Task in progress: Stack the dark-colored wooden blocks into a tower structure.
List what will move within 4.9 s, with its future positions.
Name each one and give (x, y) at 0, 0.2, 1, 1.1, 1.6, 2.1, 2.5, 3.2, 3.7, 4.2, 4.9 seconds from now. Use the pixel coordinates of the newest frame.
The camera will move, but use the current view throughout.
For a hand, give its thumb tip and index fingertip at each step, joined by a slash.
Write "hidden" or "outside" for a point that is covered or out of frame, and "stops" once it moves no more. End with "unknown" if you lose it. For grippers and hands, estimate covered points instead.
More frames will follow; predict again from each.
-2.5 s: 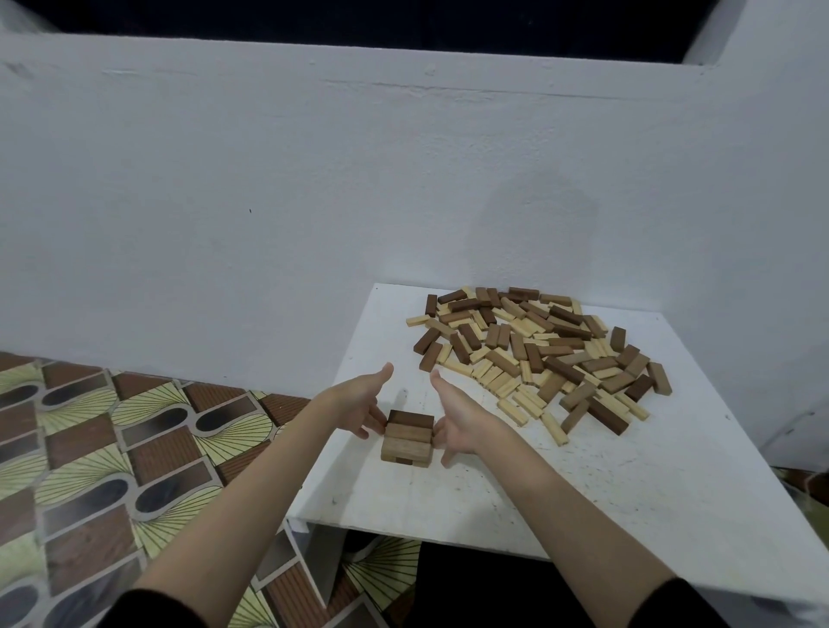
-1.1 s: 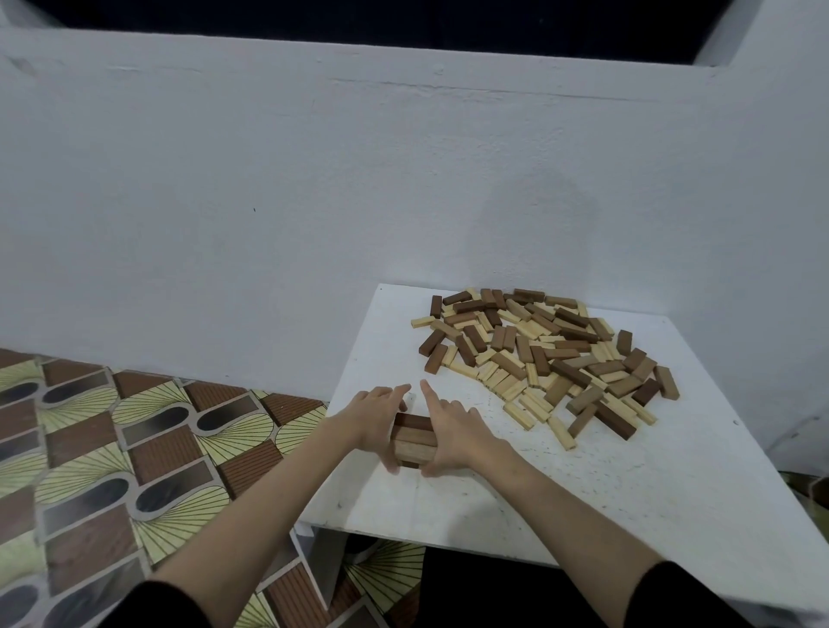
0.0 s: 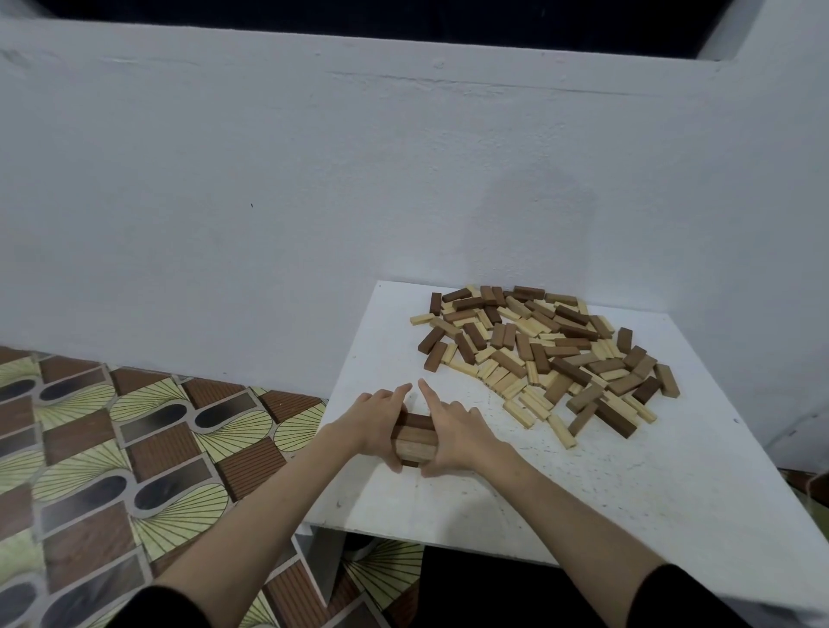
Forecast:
dark brown wooden block: (615, 420) (615, 420) (615, 420) (615, 418) (616, 414) (621, 420) (633, 437) (631, 464) (634, 472) (620, 461) (582, 444)
olive-brown wooden block: (584, 398) (584, 398) (584, 398) (584, 398) (596, 394) (595, 398) (605, 415) (595, 438) (594, 436) (580, 442) (546, 441)
medium brown wooden block: (582, 418) (582, 418) (582, 418) (582, 418) (595, 419) (609, 424) (620, 428) (611, 461) (606, 463) (600, 469) (569, 459)
left hand: (404, 467)/(411, 381) (405, 466)/(411, 382) (500, 399)/(498, 384) (524, 406)/(521, 398) (590, 397)/(581, 389) (600, 413)/(585, 399) (612, 434)/(605, 426) (605, 466)/(586, 456) (598, 435)/(580, 413) (582, 440)/(569, 426) (571, 490)/(551, 404)
right hand: (420, 468)/(420, 374) (421, 466)/(420, 374) (549, 427)/(544, 403) (581, 436)/(568, 425) (625, 425)/(618, 402) (615, 431)/(618, 409) (626, 449)/(629, 421) (623, 475)/(640, 447) (607, 497)/(637, 445) (592, 497)/(612, 432) (567, 492)/(575, 393)

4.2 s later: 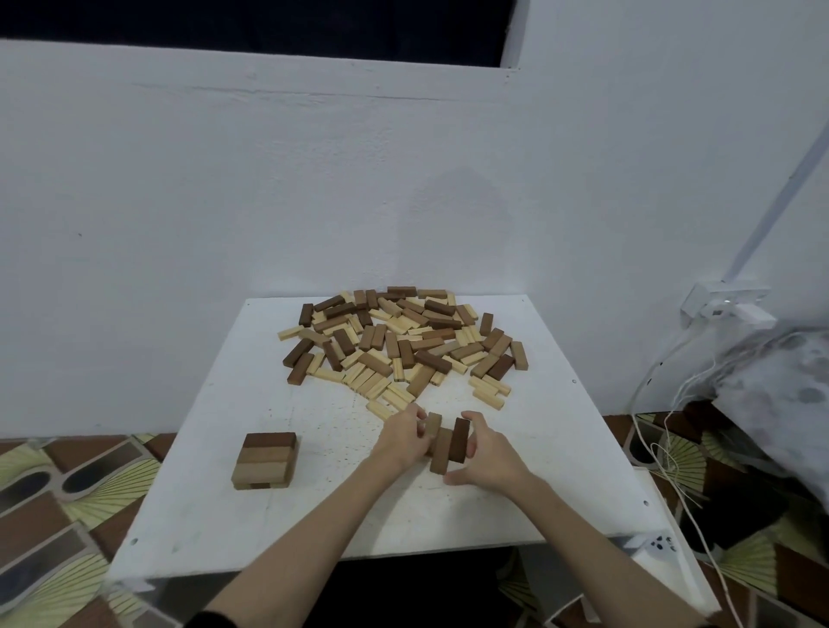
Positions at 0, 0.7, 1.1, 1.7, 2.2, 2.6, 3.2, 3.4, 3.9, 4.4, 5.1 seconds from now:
dark brown wooden block: (460, 439) (425, 430) (425, 438) stops
olive-brown wooden block: (431, 429) (398, 435) (398, 438) stops
medium brown wooden block: (442, 451) (411, 448) stops
left hand: (432, 426)/(423, 415) (420, 476)/(404, 398) (417, 473)/(405, 399) stops
right hand: (440, 479)/(460, 413) (416, 479)/(423, 383) (417, 481)/(419, 385) (419, 475)/(413, 386) (414, 474)/(410, 387) (415, 473)/(411, 387) (412, 473)/(411, 386) (411, 470)/(411, 386) (412, 472)/(412, 386) (407, 473)/(408, 387) (403, 472)/(407, 388)

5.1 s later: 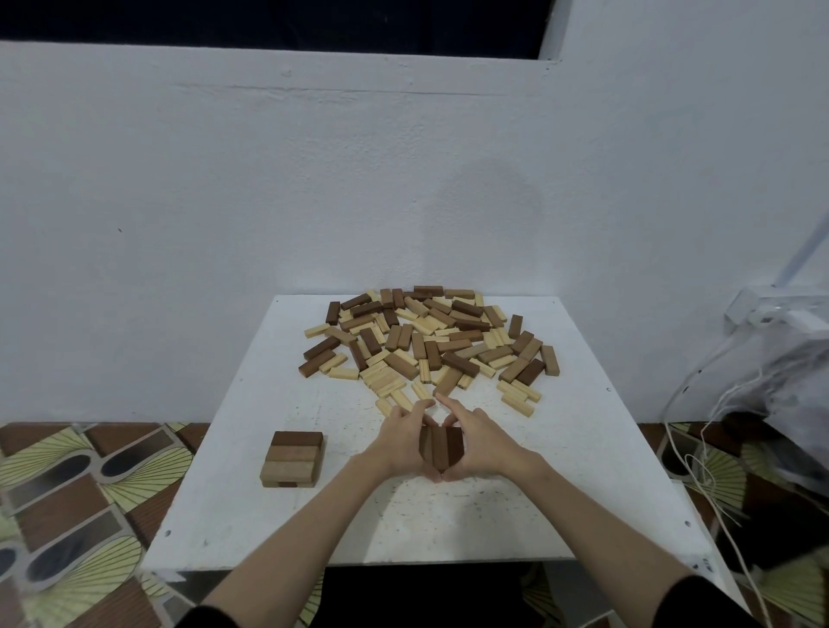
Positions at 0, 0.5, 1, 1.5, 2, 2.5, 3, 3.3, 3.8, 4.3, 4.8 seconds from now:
dark brown wooden block: (455, 447) (423, 433) (331, 434) (304, 445) stops
olive-brown wooden block: (426, 447) (392, 433) (299, 434) (273, 446) stops
medium brown wooden block: (439, 448) (407, 436) (315, 438) (290, 448) stops
left hand: (447, 476)/(435, 398) (414, 464)/(403, 384) (317, 468)/(316, 384) (283, 477)/(285, 397) (286, 480)/(285, 394) (280, 491)/(287, 394) (282, 488)/(291, 398) (284, 488)/(292, 397) (285, 470)/(267, 387) (258, 370)/(250, 420) (267, 371)/(258, 416)
right hand: (431, 478)/(436, 391) (394, 467)/(398, 380) (299, 468)/(309, 378) (271, 480)/(289, 382) (270, 487)/(295, 382) (291, 488)/(306, 386) (283, 488)/(295, 389) (284, 487)/(296, 389) (297, 474)/(328, 379) (324, 366)/(332, 406) (305, 362)/(322, 403)

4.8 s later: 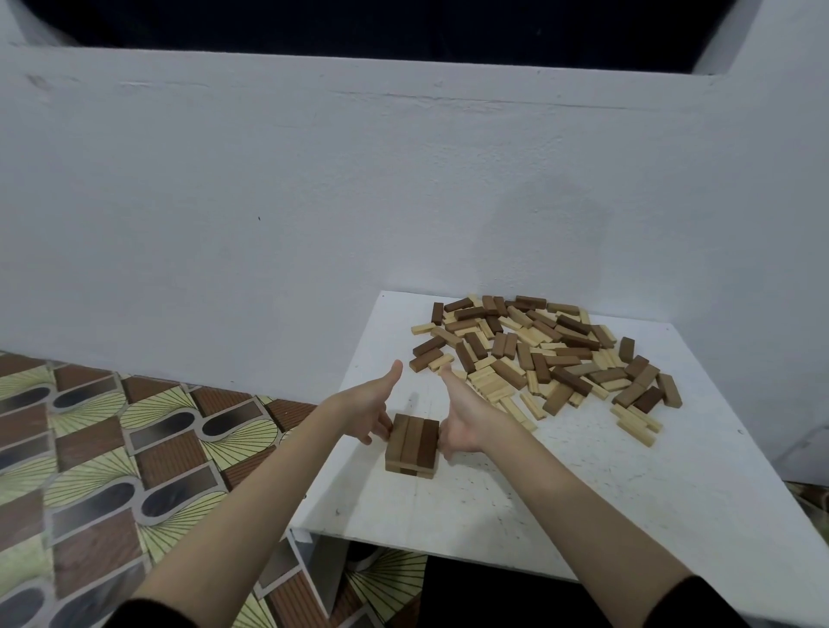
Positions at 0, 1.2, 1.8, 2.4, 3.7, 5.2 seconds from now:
left hand: (403, 361)/(380, 402) (407, 474)/(416, 393) (413, 472)/(417, 390) (403, 476)/(411, 387) (405, 472)/(414, 386) (447, 440)/(438, 385)
right hand: (436, 357)/(437, 399) (408, 473)/(421, 377) (403, 472)/(424, 374) (416, 474)/(424, 376) (415, 476)/(420, 377) (452, 478)/(450, 380)

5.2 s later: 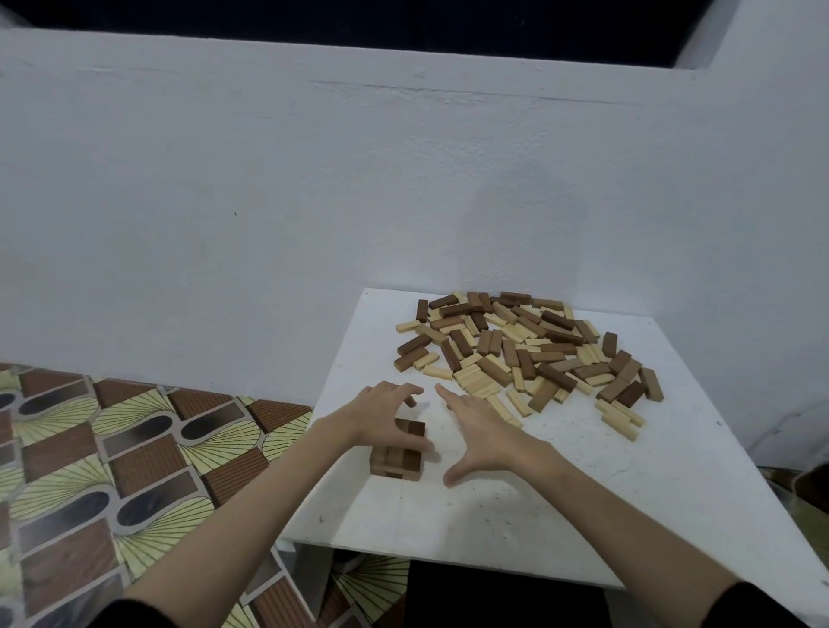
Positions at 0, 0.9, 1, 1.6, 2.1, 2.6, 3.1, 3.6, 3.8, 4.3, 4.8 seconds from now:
dark brown wooden block: (556, 377) (563, 370) (559, 369) (568, 399) (575, 427) (574, 431) (573, 436) (569, 449) (553, 475) (550, 482) (535, 475)
tan-brown wooden block: (543, 395) (543, 395) (543, 395) (541, 402) (552, 410) (548, 411) (563, 425) (567, 434) (569, 449) (553, 460) (540, 460)
reddish-brown wooden block: (494, 372) (497, 360) (496, 360) (514, 385) (531, 408) (528, 411) (548, 420) (561, 424) (552, 440) (553, 440) (542, 447)
pale yellow wooden block: hidden hidden hidden (534, 430) (544, 442) (521, 442) (465, 437) stops
left hand: (435, 442)/(425, 385) (529, 387)/(524, 366) (518, 392)/(513, 362) (546, 404)/(521, 380) (548, 422)/(532, 398) (516, 439)/(517, 434) (561, 434)/(529, 395) (570, 470)/(547, 402) (546, 474)/(541, 408) (556, 497)/(539, 417) (542, 490)/(527, 419)
right hand: (441, 480)/(437, 380) (565, 380)/(561, 361) (560, 379)/(558, 359) (561, 410)/(566, 411) (568, 414)/(583, 396) (560, 415)/(525, 398) (594, 445)/(592, 398) (585, 455)/(586, 409) (598, 463)/(584, 421) (581, 499)/(575, 432) (562, 488)/(555, 422)

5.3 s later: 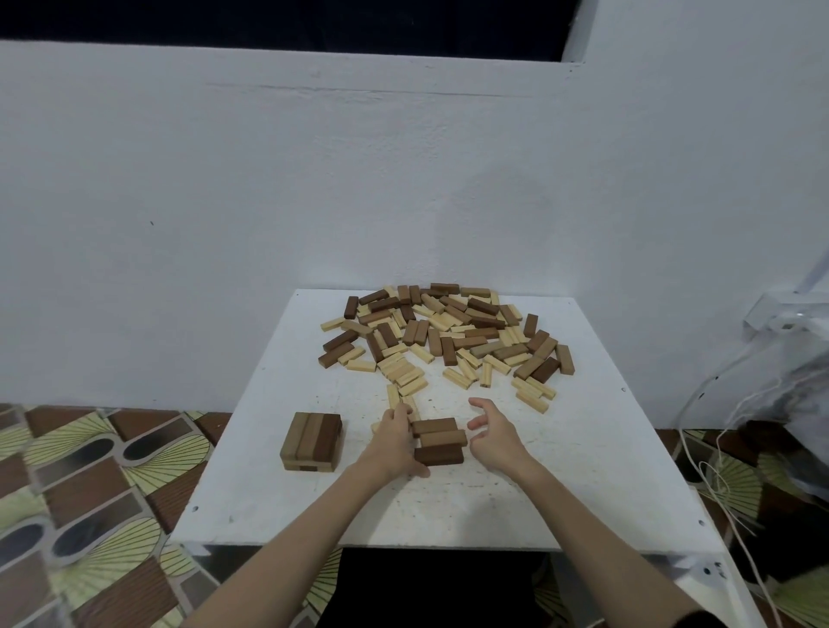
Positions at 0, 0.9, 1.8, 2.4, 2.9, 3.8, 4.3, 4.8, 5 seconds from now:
left hand: (432, 471)/(412, 410) (434, 462)/(413, 415) (432, 457)/(412, 422) stops
right hand: (478, 445)/(469, 402) (460, 443)/(465, 406) (462, 447)/(470, 416) (463, 447)/(471, 420) stops

